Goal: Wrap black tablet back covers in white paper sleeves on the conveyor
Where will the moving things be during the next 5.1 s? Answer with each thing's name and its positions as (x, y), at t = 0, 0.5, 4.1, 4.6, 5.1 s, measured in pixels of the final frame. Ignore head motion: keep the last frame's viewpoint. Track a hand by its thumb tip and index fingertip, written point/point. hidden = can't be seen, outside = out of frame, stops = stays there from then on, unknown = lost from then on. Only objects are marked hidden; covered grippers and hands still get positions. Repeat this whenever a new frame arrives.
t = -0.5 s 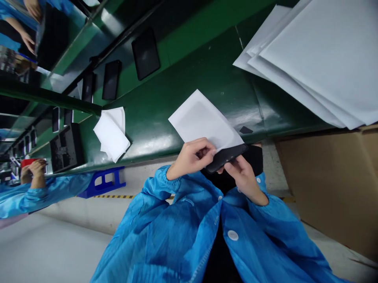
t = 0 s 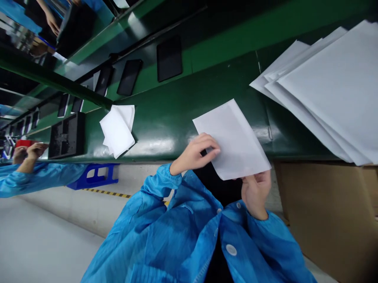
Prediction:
white paper sleeve: (232, 140) (234, 141) (364, 95) stops
black tablet back cover: (169, 58) (169, 58) hidden (271, 165) (255, 166)
left hand: (220, 152)/(218, 155) (209, 143)/(209, 146) (211, 143)/(211, 141) (217, 150)/(203, 144) (209, 140)/(206, 142)

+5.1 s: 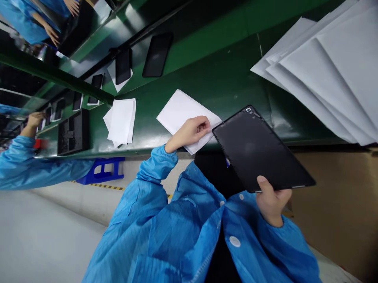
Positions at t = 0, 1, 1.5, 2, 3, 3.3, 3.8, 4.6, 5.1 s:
black tablet back cover: (254, 150) (229, 154) (243, 154) (256, 143) (240, 159) (234, 161) (233, 159) (237, 162) (236, 161)
white paper sleeve: (188, 119) (205, 127) (209, 134) (169, 114) (172, 113) stops
left hand: (210, 130)/(207, 131) (224, 139)/(224, 140) (188, 110)/(184, 109) (153, 107)/(148, 114) (216, 126)/(208, 130) (210, 126)/(203, 129) (208, 125)/(200, 127) (209, 131)/(205, 131) (209, 130)/(210, 128)

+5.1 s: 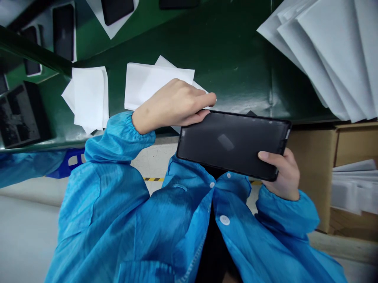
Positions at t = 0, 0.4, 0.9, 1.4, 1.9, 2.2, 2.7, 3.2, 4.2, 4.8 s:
black tablet back cover: (234, 144) (235, 144) (233, 148) (233, 149) (239, 143) (238, 145) (236, 146) (254, 134) hidden (290, 116)
left hand: (206, 109)/(206, 108) (206, 107)/(205, 111) (204, 112)/(202, 118) (205, 114)/(200, 121) (196, 111)/(193, 111) (192, 112)/(187, 115) (194, 111)/(189, 115) (189, 111)/(184, 104) (183, 96)/(183, 100) (181, 104)/(180, 107)
right hand: (255, 150)/(255, 150) (257, 151)/(259, 148) (253, 154)/(256, 149) (251, 155)/(258, 151) (263, 152)/(262, 150) (259, 152)/(261, 152) (258, 153)/(257, 151) (273, 148)/(277, 149) unknown

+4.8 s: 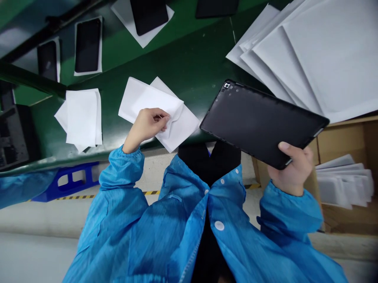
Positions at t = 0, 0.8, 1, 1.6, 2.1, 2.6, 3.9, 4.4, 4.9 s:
black tablet back cover: (262, 123) (216, 146) (216, 146) (220, 141) (219, 120) (209, 132) hidden hidden hidden
white paper sleeve: (150, 105) (152, 115) (152, 115) (152, 116) (151, 116) (160, 103) (315, 110) (327, 91) (342, 68)
black tablet back cover: (217, 7) (217, 7) (217, 7) (217, 7) (217, 7) (217, 7) (217, 7) outside (257, 99)
left hand: (169, 118)/(169, 120) (189, 126)/(183, 123) (188, 122)/(181, 122) (181, 122)/(179, 123) (174, 121)/(175, 122) (180, 122)/(179, 121) outside outside (212, 144)/(212, 147)
right hand: (278, 143)/(283, 148) (230, 148)/(231, 146) (229, 149)/(230, 146) (234, 147)/(236, 145) (227, 138)/(228, 135) (215, 143)/(216, 143) (342, 135)/(337, 136) unknown

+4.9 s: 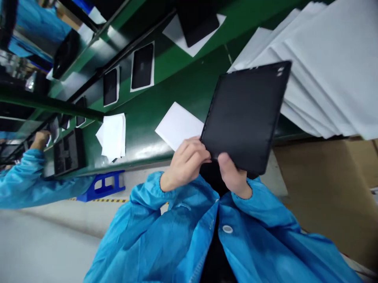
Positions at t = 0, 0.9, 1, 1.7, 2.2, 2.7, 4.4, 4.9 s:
white paper sleeve: (180, 130) (176, 121) (169, 121) (159, 129) (160, 131) (177, 125) (268, 136) outside
black tablet back cover: (245, 118) (229, 142) (230, 142) (235, 149) (213, 147) (205, 155) hidden hidden
black tablet back cover: (198, 20) (198, 20) (198, 20) (198, 20) (198, 20) (198, 20) outside outside
white paper sleeve: (194, 30) (194, 30) (194, 30) (194, 30) (194, 30) (194, 30) outside outside
left hand: (209, 159)/(210, 161) (183, 148)/(187, 150) (174, 144)/(178, 145) (170, 142)/(169, 146) (171, 146)/(170, 149) (186, 152)/(186, 154) (232, 15)/outside (240, 28)/(248, 13)
right hand: (210, 153)/(212, 136) (247, 155)/(248, 151) (247, 156)/(248, 150) (248, 157)/(250, 151) (219, 160)/(224, 153) (207, 163)/(207, 162) (296, 153)/(289, 164) outside

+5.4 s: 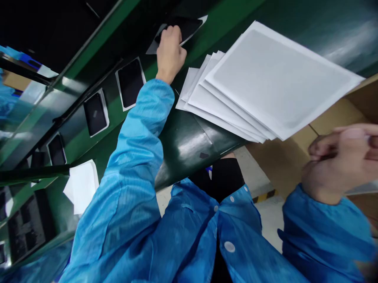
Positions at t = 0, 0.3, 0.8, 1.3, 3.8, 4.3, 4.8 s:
black tablet back cover: (179, 31) (157, 102) (138, 186) (142, 178) hidden (175, 184) (175, 184)
white paper sleeve: (176, 37) (159, 106) (147, 182) (149, 174) (128, 178) (128, 188) (129, 186)
left hand: (176, 57)/(180, 47) (144, 124)/(144, 119) (172, 196)/(175, 197) (175, 189)/(177, 191) (153, 173)/(151, 178) (158, 174)/(157, 178) (160, 173)/(159, 178)
right hand: (348, 128)/(329, 138) (215, 168)/(211, 166) (170, 187)/(175, 172) (165, 186)/(177, 185) unknown

